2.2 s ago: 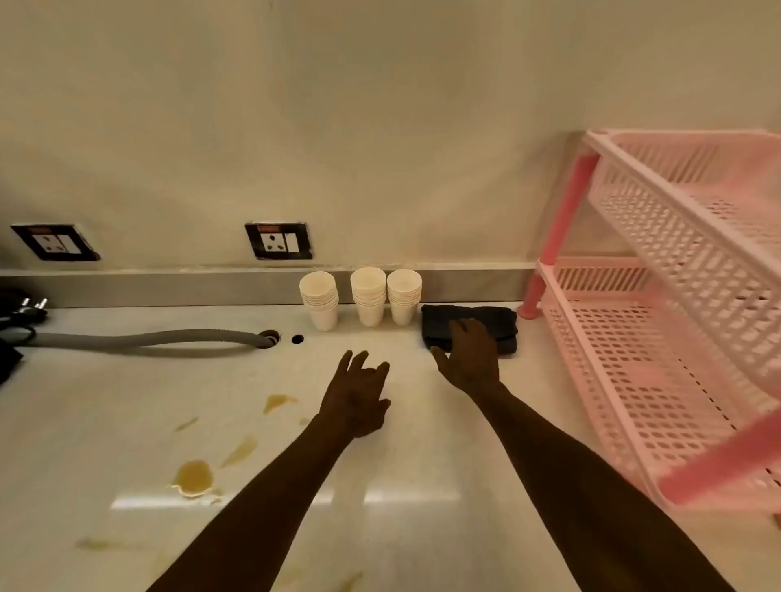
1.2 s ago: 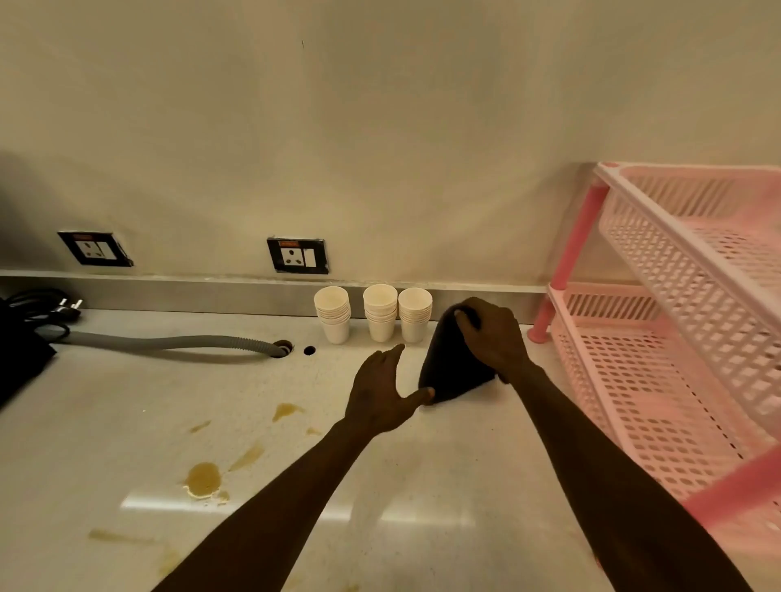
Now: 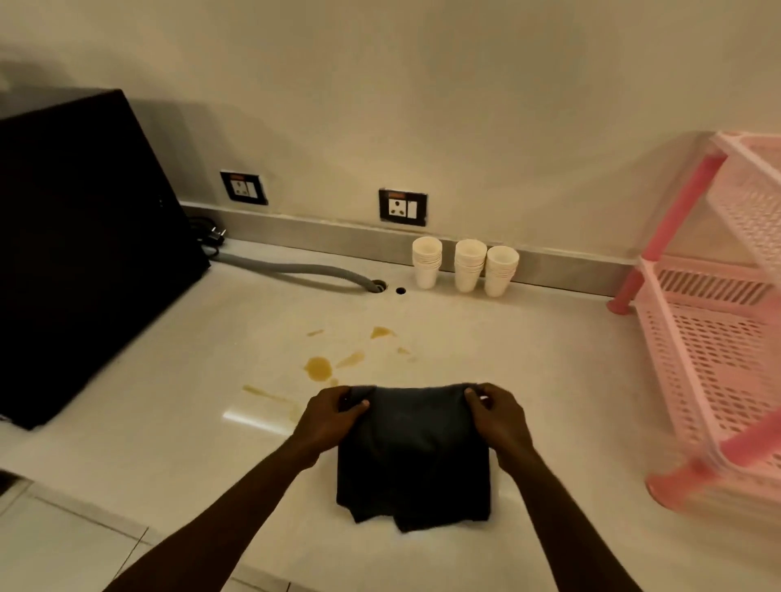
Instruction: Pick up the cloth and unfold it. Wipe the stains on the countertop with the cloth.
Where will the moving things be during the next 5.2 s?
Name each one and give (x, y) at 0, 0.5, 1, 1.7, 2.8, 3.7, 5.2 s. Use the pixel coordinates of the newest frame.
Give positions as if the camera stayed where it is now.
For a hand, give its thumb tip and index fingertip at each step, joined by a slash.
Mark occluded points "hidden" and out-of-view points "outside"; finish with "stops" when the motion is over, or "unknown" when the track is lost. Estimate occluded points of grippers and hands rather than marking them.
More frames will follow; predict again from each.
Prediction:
dark gray cloth: (415, 454) (409, 454) (349, 472) (287, 449) (307, 348) (379, 388) (377, 402)
left hand: (368, 401)/(367, 392) (295, 424)/(286, 410) (248, 434)/(228, 422) (234, 413)/(222, 395) (247, 361)/(239, 348) (252, 358)/(243, 342) (247, 372)/(245, 352)
right hand: (469, 391)/(467, 392) (386, 456)/(414, 411) (316, 491)/(341, 437) (266, 473)/(287, 421) (274, 361)/(296, 333) (353, 389)/(362, 369) (363, 376)/(373, 370)

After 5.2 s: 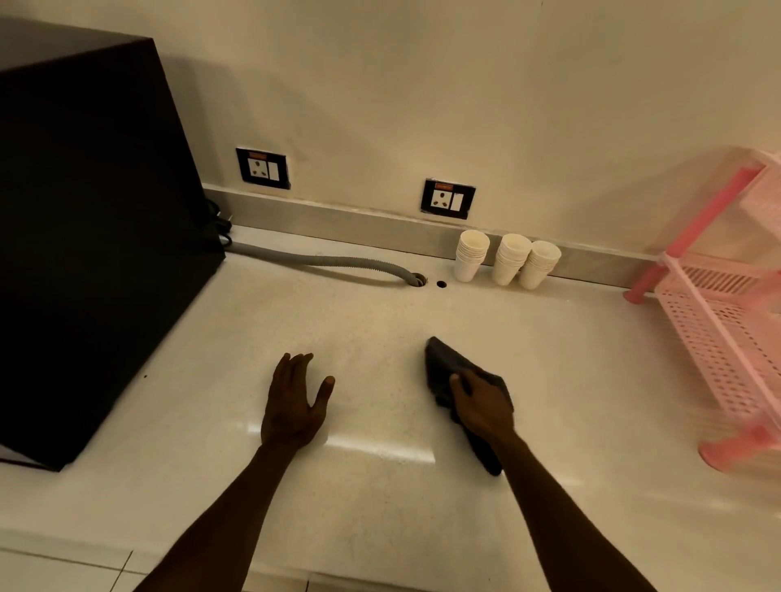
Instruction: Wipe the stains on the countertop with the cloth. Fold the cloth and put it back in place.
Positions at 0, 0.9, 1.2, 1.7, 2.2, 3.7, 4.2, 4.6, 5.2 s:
dark gray cloth: (469, 400) (481, 458) (573, 454) (411, 453) (395, 468) (435, 454) (449, 442) (470, 424) (478, 396)
left hand: (328, 379)/(309, 356) (326, 383)/(313, 359) (331, 387)/(317, 362) (324, 401)/(312, 374) (321, 403)/(320, 382) (406, 417)/(392, 370) (405, 411)/(383, 368) (416, 394)/(402, 332) (421, 367)/(425, 353)
right hand: (455, 375)/(454, 368) (519, 430)/(497, 423) (573, 418)/(571, 409) (389, 429)/(389, 422) (412, 422)/(381, 438) (479, 441)/(476, 434) (502, 420)/(497, 410) (521, 406)/(523, 381) (513, 405)/(518, 378)

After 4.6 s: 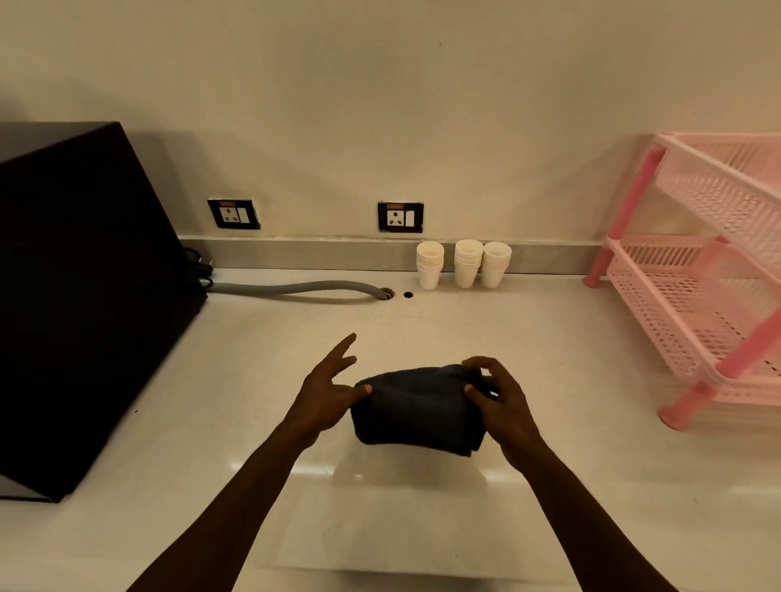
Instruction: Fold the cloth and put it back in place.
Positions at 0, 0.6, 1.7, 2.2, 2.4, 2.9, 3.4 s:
dark gray cloth: (420, 409) (425, 383) (520, 348) (552, 290) (555, 280) (552, 288) (547, 285)
left hand: (369, 389)/(353, 335) (370, 363)/(374, 351) (484, 341)/(471, 312) (523, 290)/(525, 285) (532, 290)/(531, 277) (535, 303)/(540, 279) (546, 304)/(532, 284)
right hand: (466, 388)/(462, 363) (458, 388)/(462, 363) (556, 350)/(570, 329) (581, 293)/(582, 280) (580, 291)/(584, 272) (565, 297)/(576, 287) (553, 298)/(565, 284)

